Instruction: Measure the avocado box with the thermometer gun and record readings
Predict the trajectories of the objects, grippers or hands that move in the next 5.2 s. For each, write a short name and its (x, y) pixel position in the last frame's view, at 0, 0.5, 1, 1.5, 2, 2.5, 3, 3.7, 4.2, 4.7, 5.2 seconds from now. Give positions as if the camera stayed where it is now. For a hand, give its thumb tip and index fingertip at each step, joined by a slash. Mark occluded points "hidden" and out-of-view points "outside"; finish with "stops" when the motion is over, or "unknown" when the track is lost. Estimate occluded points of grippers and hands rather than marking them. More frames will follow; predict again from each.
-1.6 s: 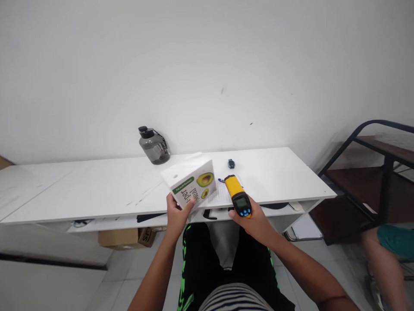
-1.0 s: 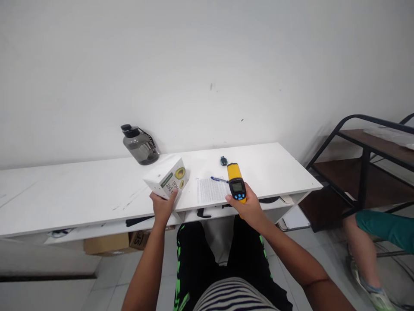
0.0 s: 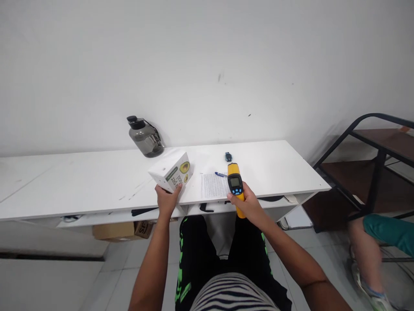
yellow thermometer gun: (235, 185) (248, 167) (245, 165) (248, 170) stops
blue pen: (221, 175) (221, 175) (221, 175) (241, 183) (239, 176) (237, 177) (238, 177) (237, 177) (238, 178) stops
left hand: (181, 185)/(165, 183) (181, 185)/(164, 184) (182, 187)/(156, 183) (225, 205)/(224, 191) (222, 201)/(223, 187) stops
right hand: (230, 194)/(231, 183) (244, 175)/(251, 167) (241, 174)/(246, 165) (232, 176)/(232, 181) (231, 177)/(235, 185) (230, 179)/(232, 185) (230, 179)/(233, 185) (230, 179)/(233, 185) (231, 179)/(234, 185) (231, 179)/(235, 185) (232, 175)/(232, 180)

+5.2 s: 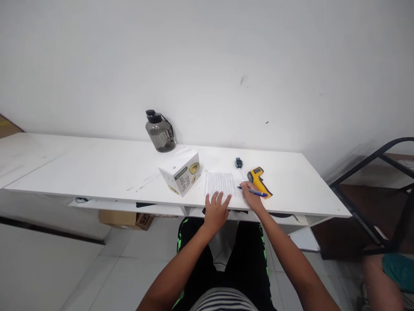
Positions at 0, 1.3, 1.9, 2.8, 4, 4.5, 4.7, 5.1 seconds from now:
white avocado box: (180, 171) (180, 171) (180, 171) (180, 171) (180, 173) (188, 183) (199, 188) (207, 199)
yellow thermometer gun: (258, 181) (258, 181) (258, 181) (258, 181) (256, 178) (279, 191) (254, 211) (238, 223)
blue pen: (253, 191) (232, 183) (234, 178) (232, 174) stops
printed record sheet: (223, 185) (220, 196) (220, 195) (228, 192) stops
left hand: (227, 209)/(231, 195) (224, 220)/(227, 206) (224, 219)/(227, 206) (223, 220)/(227, 207) (193, 188)/(166, 179) (179, 189)/(172, 181) (189, 195)/(182, 184) (197, 209)/(187, 189)
right hand: (242, 183)/(241, 189) (243, 187)/(241, 181) (241, 186)/(245, 176) (235, 185)/(239, 177) (253, 185)/(260, 180) (280, 202)/(268, 194) (258, 228)/(249, 220) (239, 248)/(233, 215)

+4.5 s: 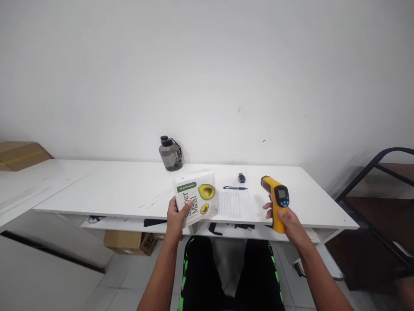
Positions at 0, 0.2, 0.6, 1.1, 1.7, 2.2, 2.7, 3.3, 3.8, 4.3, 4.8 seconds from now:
white avocado box: (195, 198) (206, 201) (213, 211) (214, 214) (194, 231) (191, 220) (188, 190) stops
yellow thermometer gun: (278, 199) (256, 217) (242, 228) (244, 236) (230, 262) (230, 241) (256, 219) (251, 221) (249, 222) (247, 222) (245, 222)
left hand: (189, 201)/(182, 195) (198, 205)/(192, 197) (206, 216)/(196, 200) (206, 225)/(194, 206) (192, 254)/(178, 229) (189, 233)/(176, 225) (194, 203)/(177, 199) stops
right hand: (279, 208)/(268, 203) (259, 231)/(252, 227) (244, 250)/(238, 222) (248, 261)/(240, 230) (241, 291)/(228, 255) (229, 263)/(228, 233) (259, 226)/(252, 229) (252, 231)/(249, 235) (251, 233)/(247, 234) (248, 232)/(245, 235) (246, 232)/(244, 235)

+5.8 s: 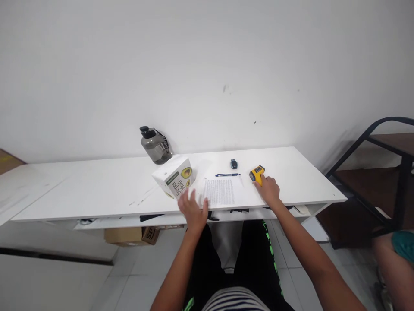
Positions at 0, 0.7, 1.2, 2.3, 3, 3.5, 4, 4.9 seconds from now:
printed record sheet: (223, 192) (226, 190) (222, 196) (219, 202) stops
left hand: (204, 198)/(193, 189) (230, 186)/(224, 179) (227, 192)/(222, 184) (224, 195)/(219, 187) stops
right hand: (255, 182)/(262, 175) (229, 175)/(231, 176) (227, 181)/(226, 178) (228, 180)/(232, 187) stops

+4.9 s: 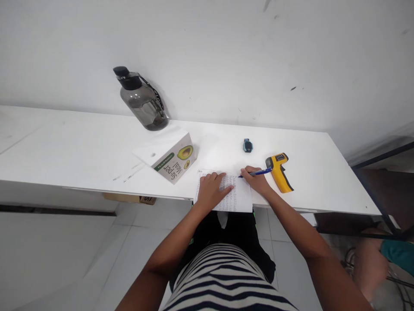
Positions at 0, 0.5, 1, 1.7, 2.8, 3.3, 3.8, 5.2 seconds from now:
white avocado box: (168, 155) (168, 155) (168, 155) (168, 155) (192, 175) (200, 180) (203, 180) (167, 159)
yellow thermometer gun: (278, 170) (278, 170) (278, 170) (278, 170) (243, 194) (240, 203) (240, 205) (237, 188)
blue pen: (256, 173) (256, 174) (249, 179) (233, 162) (249, 189) stops
left hand: (231, 186)/(225, 174) (232, 186)/(226, 174) (231, 186)/(226, 175) (217, 183)/(212, 170) (187, 179)/(175, 168) (198, 198)/(176, 173) (200, 199)/(178, 175) (179, 171)/(154, 169)
right hand: (241, 170)/(244, 178) (241, 167)/(241, 173) (238, 172)/(236, 167) (244, 167)/(242, 162) (240, 216)/(237, 196) (236, 226)/(234, 202) (237, 227)/(236, 208) (229, 202)/(233, 186)

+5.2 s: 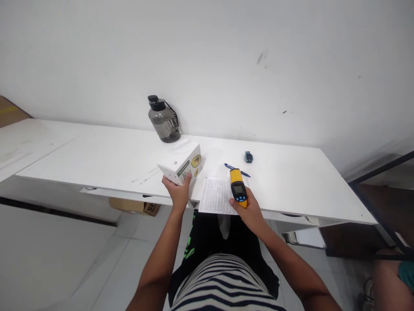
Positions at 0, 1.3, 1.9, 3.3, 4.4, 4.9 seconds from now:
yellow thermometer gun: (239, 187) (269, 170) (273, 176) stops
blue pen: (237, 170) (237, 170) (242, 161) (255, 178) stops
left hand: (190, 174)/(170, 172) (190, 177)/(165, 174) (255, 200)/(250, 192) (255, 209)/(255, 195) stops
right hand: (232, 199)/(235, 187) (266, 177)/(273, 170) (248, 170)/(249, 171) (244, 175)/(245, 182) stops

